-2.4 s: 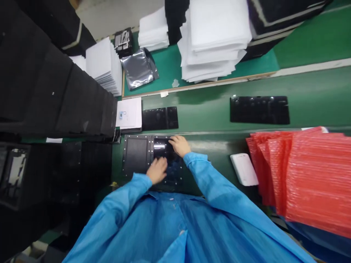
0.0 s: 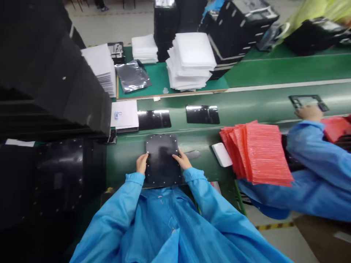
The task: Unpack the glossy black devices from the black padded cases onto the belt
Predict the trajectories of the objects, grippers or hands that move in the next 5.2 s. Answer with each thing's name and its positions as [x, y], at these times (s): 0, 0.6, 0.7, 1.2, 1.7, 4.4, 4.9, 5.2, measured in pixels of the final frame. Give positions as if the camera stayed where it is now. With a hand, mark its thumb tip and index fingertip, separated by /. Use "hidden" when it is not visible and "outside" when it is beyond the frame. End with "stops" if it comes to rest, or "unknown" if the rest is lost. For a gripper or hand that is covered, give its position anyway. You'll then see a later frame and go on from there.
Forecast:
black studded case lid: [162, 161] [164, 154] [164, 154] [163, 154] [135, 154] stops
black padded case base: [163, 164] [170, 156] [170, 156] [170, 156] [167, 156] stops
glossy black device: [202, 115] [202, 115] [202, 115] [202, 115] [202, 115] [171, 157] [165, 152] [164, 155]
left hand: [148, 151]/[149, 154] [176, 165]/[170, 153] [177, 166]/[169, 153] [183, 171]/[170, 153] [133, 158]/[125, 149] [54, 206]/[59, 192] [154, 175]/[149, 161] [157, 165]/[149, 152]
right hand: [173, 154]/[173, 147] [191, 168]/[189, 157] [190, 166]/[190, 155] [187, 158]/[182, 154] [182, 169]/[177, 158] [176, 151]/[177, 151] [175, 164]/[177, 158] [174, 165]/[177, 156]

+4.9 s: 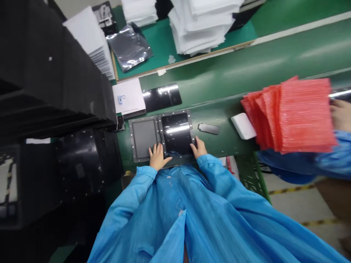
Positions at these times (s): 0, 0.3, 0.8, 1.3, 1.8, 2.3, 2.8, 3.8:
black studded case lid: [145, 139] [145, 139] [145, 139] [145, 139] [147, 143] [172, 141] [181, 140] hidden
glossy black device: [177, 134] [175, 138] [175, 142] [180, 139] [180, 138] hidden hidden hidden
black studded case lid: [78, 165] [78, 165] [78, 165] [78, 165] [78, 165] [78, 165] [78, 165] [184, 139]
left hand: [169, 158]/[163, 146] [171, 149]/[161, 137] [167, 126]/[162, 121] [181, 164]/[185, 159] [143, 147]/[136, 142] [185, 171]/[182, 159] [136, 158]/[129, 148] [183, 142]/[177, 135]
right hand: [190, 145]/[192, 138] [189, 146]/[191, 136] [185, 116]/[185, 113] [180, 123]/[173, 122] [186, 167]/[178, 157] [185, 141]/[182, 144] [206, 135]/[202, 136] [209, 130]/[210, 122]

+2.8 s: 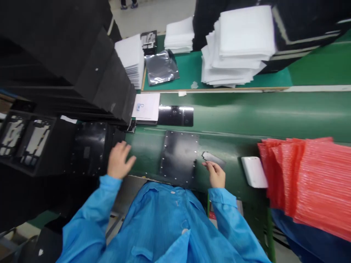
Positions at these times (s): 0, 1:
black studded case lid: [88, 148] [181, 157]
left hand: [132, 157]/[130, 147] [180, 160]/[177, 151]
right hand: [204, 161]/[202, 162] [210, 158]/[214, 151]

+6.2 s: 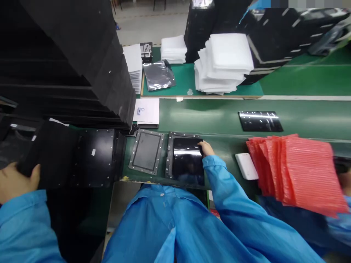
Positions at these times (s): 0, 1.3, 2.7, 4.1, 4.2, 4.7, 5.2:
black studded case lid: [146, 151] [146, 151] [147, 150] [189, 160] [189, 159] [176, 158] hidden
black padded case base: [185, 157] [184, 158] [185, 158] [188, 163] [189, 163] [176, 160] hidden
black case lid with white sticker: [94, 156] [94, 156] [94, 156] [94, 156] [94, 156] [104, 164] [178, 162]
black padded case base: hidden hidden hidden hidden hidden [107, 166] [180, 164]
black foam tray: [25, 150] hidden [7, 158] stops
left hand: [42, 164]/[19, 156] [173, 137]/[171, 132] [146, 153]/[140, 146] [171, 181]/[169, 178] [167, 180]/[165, 175] [99, 168]/[89, 166] [163, 157]/[162, 154]
right hand: [197, 140]/[197, 143] [196, 141]/[197, 136] [185, 183]/[179, 172] [197, 135]/[194, 135] [196, 135]/[193, 135] [123, 159]/[125, 156] [192, 169]/[191, 168]

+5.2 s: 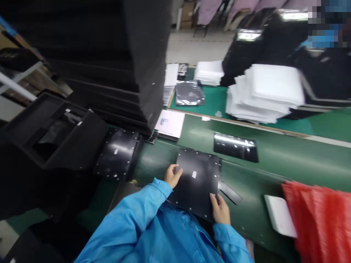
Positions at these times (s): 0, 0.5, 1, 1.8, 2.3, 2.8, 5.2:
black case lid with white sticker: [195, 180] [203, 179] [202, 174] [196, 176] [180, 167] [178, 170] [162, 161]
black padded case base: [196, 183] [212, 181] [212, 181] [212, 181] [212, 181] [209, 182] [201, 178]
glossy black device: [236, 147] [236, 147] [236, 147] [236, 147] [236, 147] [236, 147] [211, 190]
flat gray pry tool: [230, 193] [229, 188] [223, 184] [223, 185] [241, 188] stops
left hand: [179, 171]/[178, 166] [222, 203]/[209, 176] [217, 196]/[206, 170] [221, 203]/[205, 174] [201, 184]/[194, 163] [190, 179]/[189, 166] [131, 176]/[135, 175]
right hand: [210, 193]/[207, 192] [227, 189]/[228, 182] [228, 190]/[222, 182] [227, 190]/[226, 183] [224, 189]/[225, 175] [216, 187]/[218, 177] [230, 167]/[228, 171]

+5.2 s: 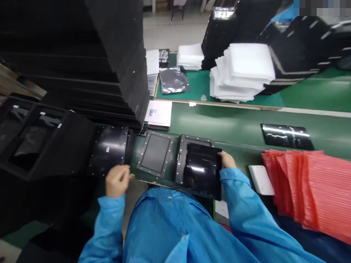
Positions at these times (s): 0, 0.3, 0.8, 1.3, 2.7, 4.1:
black case lid with white sticker: [155, 153] [155, 153] [155, 153] [155, 153] [155, 153] [200, 162]
glossy black device: [203, 169] [200, 165] [193, 161] [195, 159] [199, 161] hidden
left hand: [125, 171]/[129, 170] [170, 201]/[173, 196] [172, 191]/[169, 174] [181, 177]/[173, 163] [198, 188]/[202, 187] [200, 193]/[199, 184]
right hand: [217, 146]/[215, 150] [207, 147]/[206, 147] [204, 160]/[206, 156] [206, 183]/[205, 177] [196, 146]/[188, 144] [215, 158]/[205, 161]

